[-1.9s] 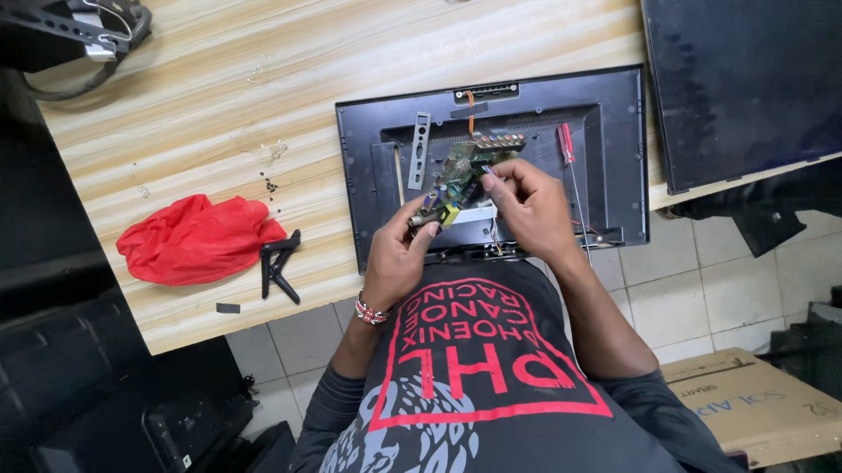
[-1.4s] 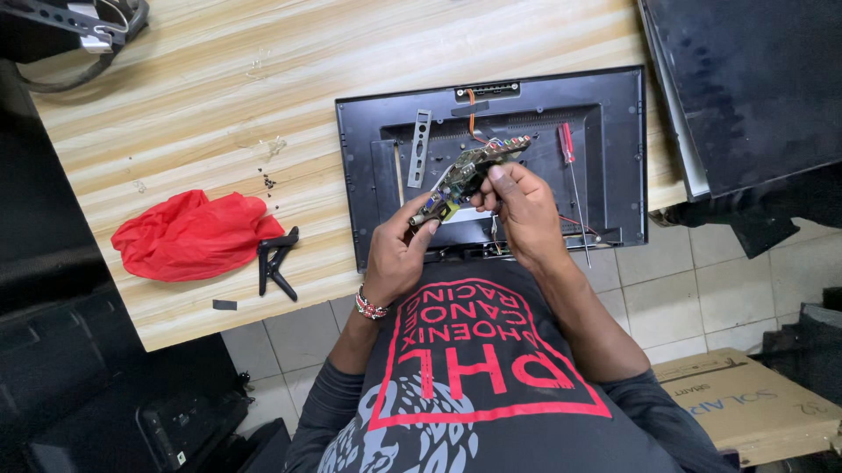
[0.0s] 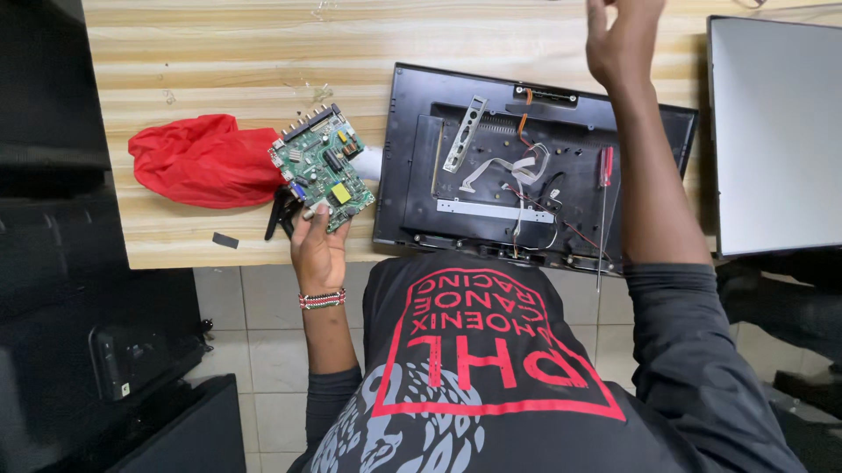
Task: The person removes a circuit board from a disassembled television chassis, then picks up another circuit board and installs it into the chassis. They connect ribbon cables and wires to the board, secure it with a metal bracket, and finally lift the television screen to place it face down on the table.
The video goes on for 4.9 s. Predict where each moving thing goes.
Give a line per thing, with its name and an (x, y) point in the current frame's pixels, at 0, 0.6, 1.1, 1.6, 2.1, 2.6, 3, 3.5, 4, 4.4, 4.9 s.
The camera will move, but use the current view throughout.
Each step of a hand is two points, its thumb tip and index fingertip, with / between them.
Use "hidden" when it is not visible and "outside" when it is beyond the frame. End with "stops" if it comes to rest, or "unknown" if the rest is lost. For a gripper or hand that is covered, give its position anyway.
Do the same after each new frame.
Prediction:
green circuit board with black pad sticking out: (322, 167) (310, 173) (316, 67) (318, 68) (318, 76) stops
short metal bracket: (464, 134) (469, 142) (476, 163) (454, 162) (439, 157) stops
left hand: (323, 208)/(318, 190) (307, 195)/(303, 190) (305, 86)/(313, 81) (319, 105)/(325, 110) (424, 160)/(418, 138) (429, 169)/(421, 141) (427, 172)/(422, 141) (426, 173)/(422, 141) (431, 187)/(423, 142) (431, 184)/(424, 142) (438, 186)/(425, 142)

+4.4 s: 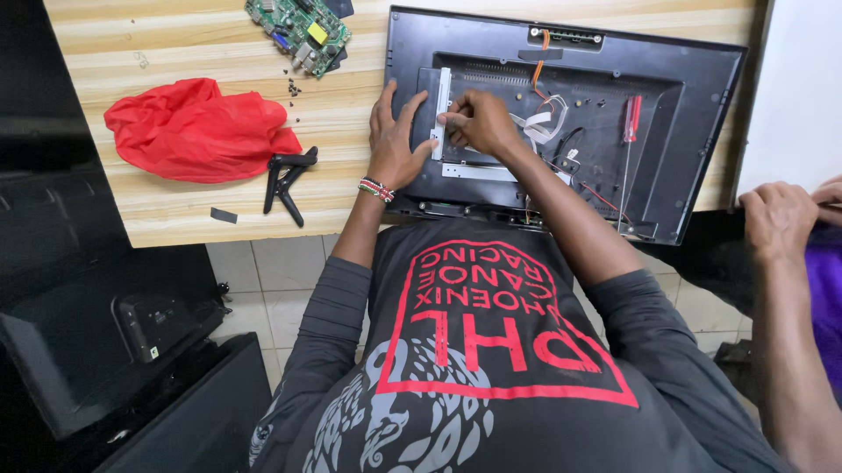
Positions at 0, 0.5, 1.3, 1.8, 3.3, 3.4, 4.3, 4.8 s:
short metal bracket: (441, 113) (440, 114) (442, 111) (447, 102) (458, 104) stops
left hand: (434, 143)/(425, 94) (441, 144)/(425, 95) (443, 138)/(426, 91) (447, 135)/(439, 92) (447, 122)/(438, 87) (447, 121)/(438, 88) (507, 22)/outside outside
right hand: (435, 118)/(450, 118) (445, 122)/(447, 129) (434, 105)/(450, 131) (446, 98)/(453, 112) outside outside outside outside

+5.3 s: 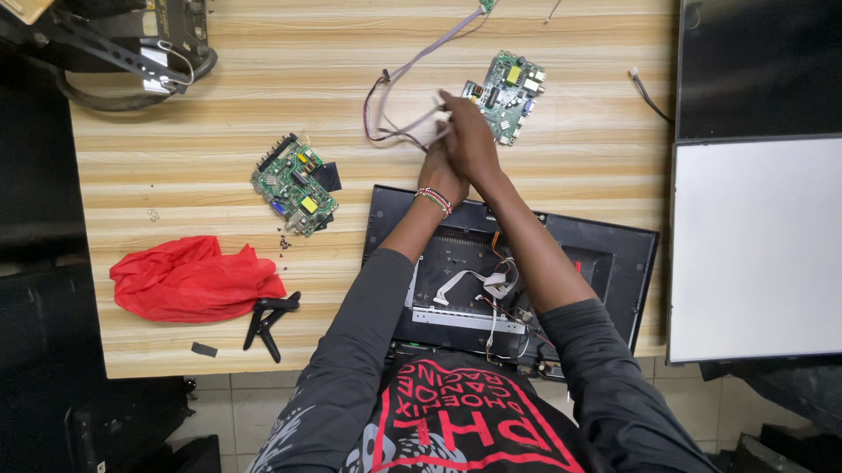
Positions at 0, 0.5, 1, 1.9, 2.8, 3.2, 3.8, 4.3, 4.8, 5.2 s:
green circuit board with black backing sheet: (504, 99) (501, 98) (534, 209) (614, 326) (424, 345) (408, 335) (384, 351) (431, 335) (488, 302) (458, 321)
loose grey cable harness with small green board: (389, 89) (397, 171) stops
left hand: (472, 165)/(472, 124) (451, 160)/(464, 133) (402, 275)/(412, 262) (495, 333)/(498, 298) (385, 307)/(420, 294) (361, 300)/(403, 283) (341, 322)/(380, 304) (384, 313)/(399, 273) (440, 312)/(430, 274) (422, 324)/(418, 290)
right hand: (448, 124)/(442, 101) (480, 145)/(487, 134) (587, 218)/(575, 222) (665, 369)/(655, 351) (563, 333)/(562, 326) (541, 319)/(546, 317) (572, 186)/(567, 186) (476, 364)/(474, 336) (506, 329)/(519, 327) (480, 347)/(493, 342)

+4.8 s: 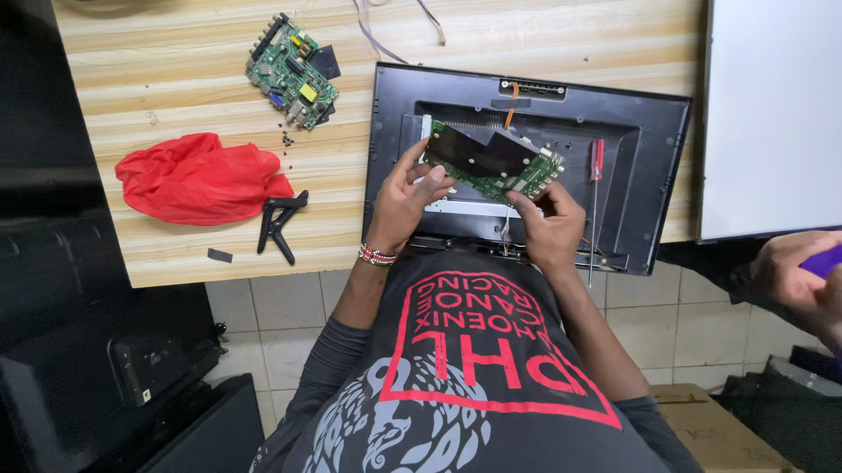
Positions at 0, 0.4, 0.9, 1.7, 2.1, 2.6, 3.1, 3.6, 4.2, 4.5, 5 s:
green circuit board with black backing sheet: (492, 163) (463, 191) (449, 202) (332, 188) (308, 194) (315, 196) (346, 180) (347, 188) (427, 197) (451, 185) (480, 175)
black television chassis: (524, 167) (524, 167) (524, 167) (518, 166) (481, 160) (515, 167) (515, 167) (489, 170) (515, 150) stops
clear tester screwdriver: hidden hidden hidden hidden hidden (645, 202) (794, 177) (766, 183) hidden hidden hidden
left hand: (441, 171)/(430, 140) (425, 198)/(420, 172) (406, 210)/(398, 182) (293, 183)/(314, 165) (267, 203)/(304, 171) (275, 197)/(302, 175) (306, 176)/(322, 160) (306, 182)/(311, 163) (409, 199)/(383, 141) (455, 199)/(409, 130) (427, 172)/(415, 137)
right hand: (513, 195)/(527, 193) (486, 215)/(499, 208) (473, 232)/(482, 223) (653, 220)/(681, 218) (621, 212)/(629, 205) (634, 211)/(654, 211) (772, 182)/(793, 182) (618, 202)/(634, 210) (515, 206)/(504, 194) (465, 240)/(484, 201) (515, 203)/(514, 196)

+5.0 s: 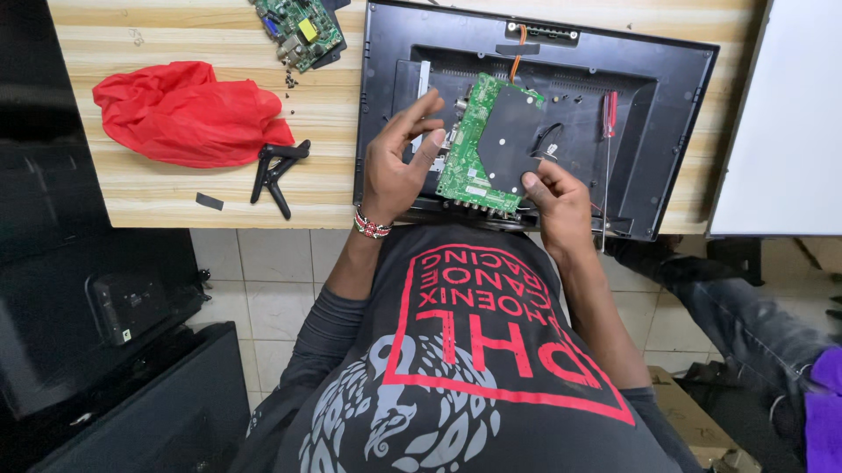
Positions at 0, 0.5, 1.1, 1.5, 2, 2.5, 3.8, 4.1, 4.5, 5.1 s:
green circuit board with black backing sheet: (492, 145) (499, 155) (556, 159) (589, 144) (663, 151) (673, 158) (492, 111) (477, 113) (467, 106) (467, 106)
white ribbon cable: (506, 125) (506, 125) (506, 125) (506, 125) (531, 110) (478, 190) (500, 174) (491, 158) stops
left hand: (441, 135)/(431, 94) (449, 145)/(448, 116) (432, 167)/(439, 156) (444, 152)/(444, 131) (504, 107)/(497, 106) (486, 166)/(490, 173) (478, 201)/(476, 178) (479, 196)/(457, 182) (452, 209)/(453, 199) (442, 169)/(424, 145)
right hand: (526, 179)/(525, 171) (546, 178)/(541, 167) (591, 179)/(579, 168) (615, 181)/(605, 172) (666, 196)/(658, 176) (680, 195)/(671, 186) (528, 124)/(520, 120) (513, 124)/(503, 120) (507, 121)/(499, 115) (507, 122)/(499, 114)

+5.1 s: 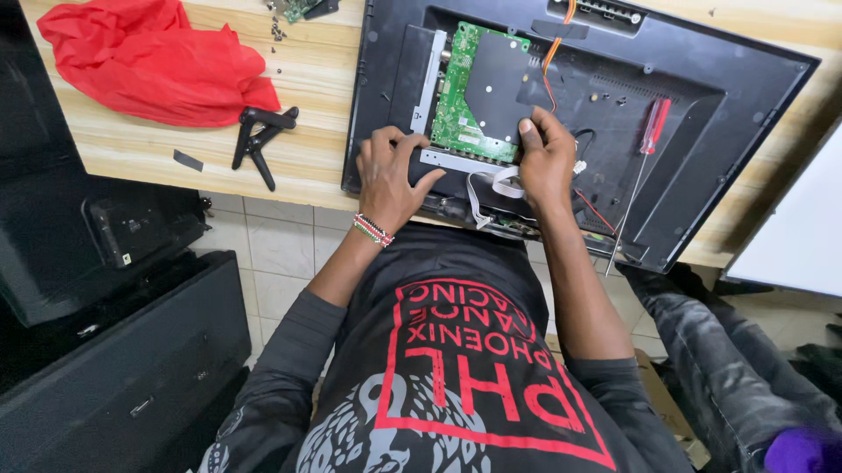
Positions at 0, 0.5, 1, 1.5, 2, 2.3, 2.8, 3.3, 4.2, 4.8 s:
white ribbon cable: (497, 185) (497, 185) (497, 185) (497, 185) (497, 185) (497, 185) (497, 185) (504, 188) (603, 225) (627, 194)
left hand: (440, 172)/(422, 143) (447, 170)/(419, 97) (442, 171)/(418, 100) (442, 173)/(416, 101) (445, 168)/(418, 94) (444, 172)/(419, 95) (445, 173)/(416, 98) (445, 174)/(416, 99) (446, 170)/(418, 96) (444, 173)/(413, 102)
right hand: (525, 122)/(518, 110) (528, 126)/(522, 114) (524, 127)/(510, 127) (527, 125)/(524, 138) (528, 120)/(540, 128) (526, 122)/(522, 108) (504, 144)/(543, 101) (530, 225)/(527, 215) (642, 238)/(618, 222) (551, 101)/(550, 86)

